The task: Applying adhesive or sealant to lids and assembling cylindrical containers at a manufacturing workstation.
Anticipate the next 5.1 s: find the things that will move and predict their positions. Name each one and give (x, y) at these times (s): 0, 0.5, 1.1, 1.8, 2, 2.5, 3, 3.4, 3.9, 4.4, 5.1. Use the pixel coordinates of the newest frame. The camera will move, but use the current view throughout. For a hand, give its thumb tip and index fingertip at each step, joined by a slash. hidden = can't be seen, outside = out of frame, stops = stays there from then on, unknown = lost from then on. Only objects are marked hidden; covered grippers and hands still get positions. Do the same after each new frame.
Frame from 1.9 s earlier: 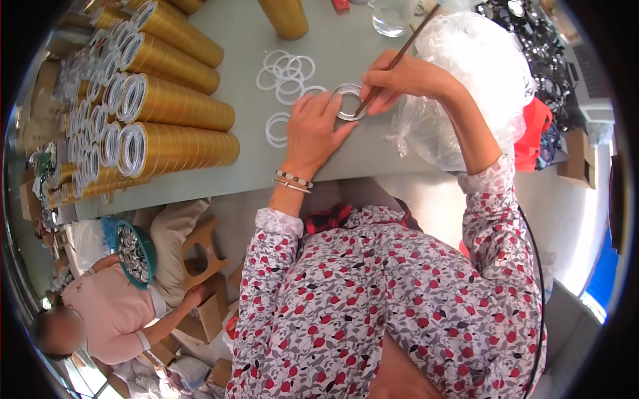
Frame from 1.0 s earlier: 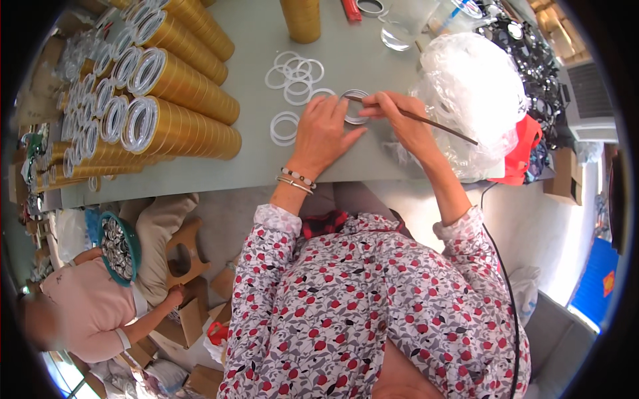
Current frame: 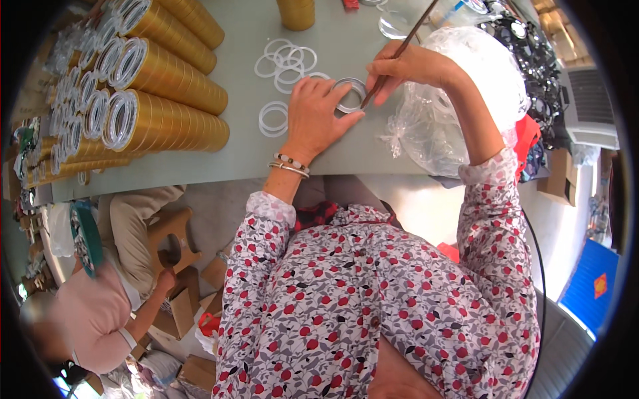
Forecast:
thin brown stick: (401, 48) (412, 102) (407, 47) (387, 87) (397, 68) (432, 100) (364, 109) (350, 85) (300, 50) (270, 6) (370, 31)
gold-rimmed clear lid: (349, 95) (348, 95) (344, 95) (340, 93) (347, 94) (332, 93) (276, 70) (269, 71) (273, 75) (263, 21) (245, 24)
left hand: (357, 116)/(350, 87) (359, 114)/(352, 86) (356, 113)/(347, 86) (350, 110)/(335, 75) (357, 110)/(342, 76) (344, 113)/(324, 78) (259, 75)/(266, 64) (240, 77)/(269, 63) (256, 99)/(279, 82) (311, 140)/(302, 123) (335, 153)/(329, 134)
right hand: (371, 69)/(374, 88) (368, 87)/(379, 90) (362, 72)/(364, 88) (355, 86)/(358, 93) (354, 66)/(352, 80) (399, 83)/(377, 100) (349, 109)/(340, 120) (324, 97)/(318, 90) (282, 100)/(291, 60) (266, 33)/(272, 9) (350, 46)/(355, 37)

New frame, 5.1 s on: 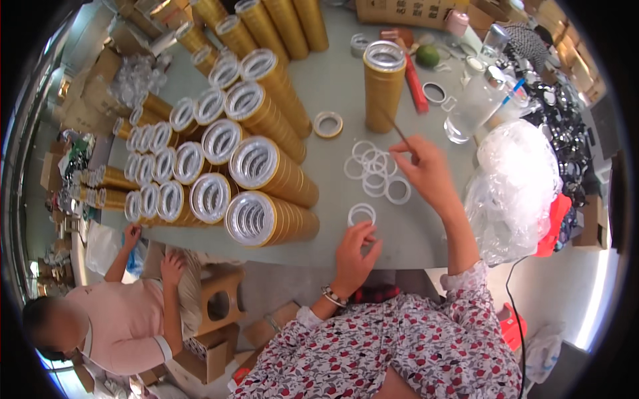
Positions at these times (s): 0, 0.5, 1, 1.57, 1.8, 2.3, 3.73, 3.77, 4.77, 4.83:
thin brown stick: (407, 145) hidden hidden (420, 209) (401, 211) (401, 202) (383, 187) (383, 187) (421, 224) (421, 228)
gold-rimmed clear lid: (384, 57) (384, 57) (362, 72) (390, 166) (379, 218) (384, 227) (377, 217) (376, 217) (371, 217) (371, 217)
white gasket ring: (361, 215) (361, 215) (361, 215) (349, 214) (344, 213) (337, 212) (376, 215) stops
left hand: (378, 242)/(374, 226) (366, 233)/(362, 219) (364, 233)/(359, 220) (351, 208)/(342, 193) (369, 202)/(366, 188) (345, 216)/(341, 207) (371, 225)/(369, 217) stops
right hand: (392, 159)/(397, 149) (362, 70)/(382, 39) (354, 54)/(372, 38) (412, 134)/(375, 147) (399, 188)/(371, 204) (394, 215)/(397, 208) (380, 206)/(383, 195) (380, 206)/(383, 196) (395, 209)/(392, 211) (394, 209)/(393, 211)

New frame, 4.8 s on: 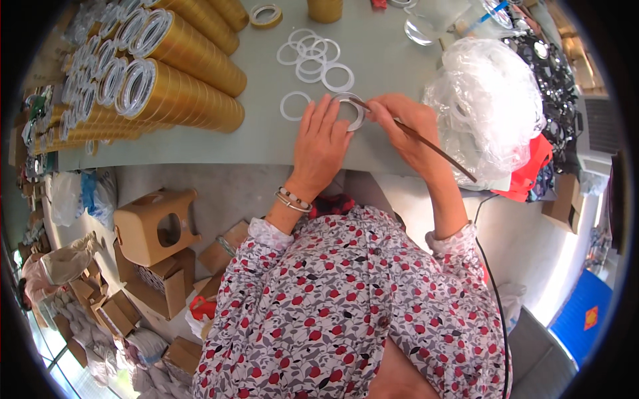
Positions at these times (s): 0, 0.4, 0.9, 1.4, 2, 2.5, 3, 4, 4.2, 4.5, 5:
thin brown stick: (413, 134) (414, 93) (409, 133) (403, 146) (401, 142) (407, 120) (404, 101) (393, 81) (379, 96) (358, 118) (374, 77)
gold-rimmed clear lid: (347, 112) (349, 113) (343, 114) (341, 112) (341, 110) (340, 111) (342, 107) (343, 105) (341, 104) (347, 104) (337, 103)
left hand: (347, 134)/(345, 121) (351, 135)/(345, 114) (347, 137)/(336, 104) (346, 135)/(332, 99) (343, 133)/(334, 95) (345, 132)/(334, 91) (349, 129)/(338, 87) (349, 125)/(332, 77) (346, 126)/(328, 78) (315, 130)/(301, 91) (314, 127)/(307, 96)
right hand: (378, 104)/(376, 108) (383, 82)/(383, 108) (387, 105)/(368, 116) (379, 118)/(361, 125) (379, 114)/(361, 119) (377, 103)/(363, 117) (364, 93)/(373, 96) (366, 86)/(369, 92) (383, 98)/(384, 96) (359, 124)/(355, 115) (347, 80)/(344, 87)

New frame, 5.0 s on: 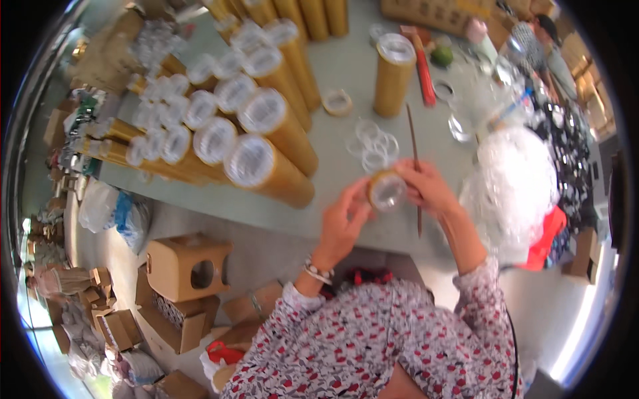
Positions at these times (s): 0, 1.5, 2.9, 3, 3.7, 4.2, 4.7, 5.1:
thin brown stick: (416, 170) (351, 62) outside outside hidden hidden hidden hidden
gold-rimmed clear lid: (386, 191) hidden (330, 98) stops
left hand: (365, 208)/(362, 181) (367, 201)/(356, 182) (351, 204)/(339, 185) (354, 202)/(342, 183) (364, 197)/(352, 176) (368, 194)/(355, 178) (368, 195)/(356, 178) (362, 197)/(351, 178)
right hand: (395, 171)/(392, 176) (348, 84)/(347, 81) outside outside unknown

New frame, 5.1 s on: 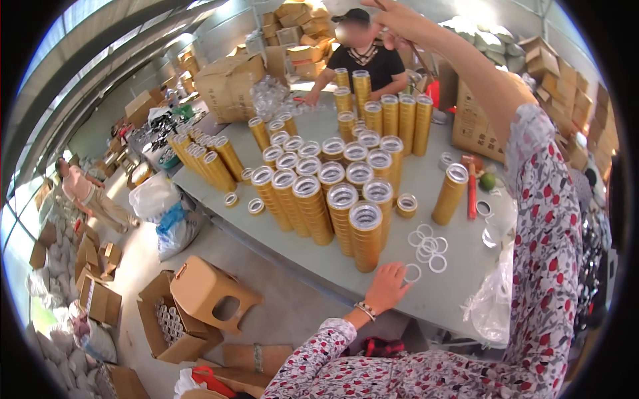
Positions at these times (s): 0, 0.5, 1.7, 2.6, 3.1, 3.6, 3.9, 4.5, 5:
thin brown stick: (409, 42) (415, 44) hidden (436, 268) (438, 273) (462, 292) (463, 291) (463, 287) (462, 283)
white gasket ring: (437, 263) (437, 263) (437, 263) (437, 263) (437, 271) (445, 293) (447, 287) (448, 280) (445, 271)
left hand: (409, 284)/(405, 267) (407, 285)/(402, 268) (410, 284)/(407, 270) (406, 269)/(406, 264) (422, 211)/(417, 201) (401, 208)/(400, 203) (402, 207)/(398, 202) (438, 202)/(429, 188) (436, 265)/(436, 262)
right hand: (374, 19)/(361, 18) (385, 21)/(372, 3) (336, 21)/(326, 6) (435, 277)/(435, 270) (437, 282)/(439, 279) (454, 289)/(448, 292) (456, 284)/(451, 292) (457, 276)/(452, 285) (456, 268)/(452, 274)

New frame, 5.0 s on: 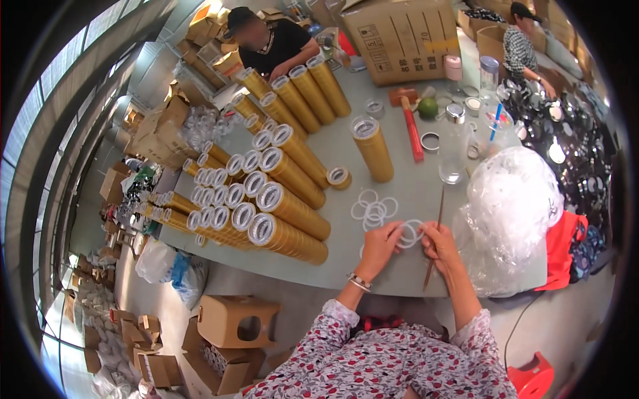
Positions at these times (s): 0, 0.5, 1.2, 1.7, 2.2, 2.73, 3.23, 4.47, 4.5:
thin brown stick: (437, 237) (440, 240) (437, 241) (445, 242) (418, 238) (417, 239) (438, 226) (451, 239) (452, 239)
gold-rimmed clear lid: (364, 128) (364, 128) (341, 121) (406, 238) stops
white gasket ring: (411, 232) (419, 233) (416, 236) (429, 224) (403, 244) stops
left hand: (400, 228)/(401, 223) (376, 187)/(363, 172) (363, 129)/(341, 113) (413, 250)/(395, 232) (396, 240)/(399, 243) (401, 237)/(399, 236) (407, 244)/(404, 229) (410, 258)/(408, 238) (410, 258)/(407, 238)
right hand: (424, 224)/(422, 231) (428, 225)/(426, 231) (426, 227)/(422, 232) (436, 229)/(432, 228) (407, 259)/(409, 256) (415, 249)/(412, 243) (426, 232)/(423, 230) (417, 229)/(421, 232) (417, 230)/(422, 233)

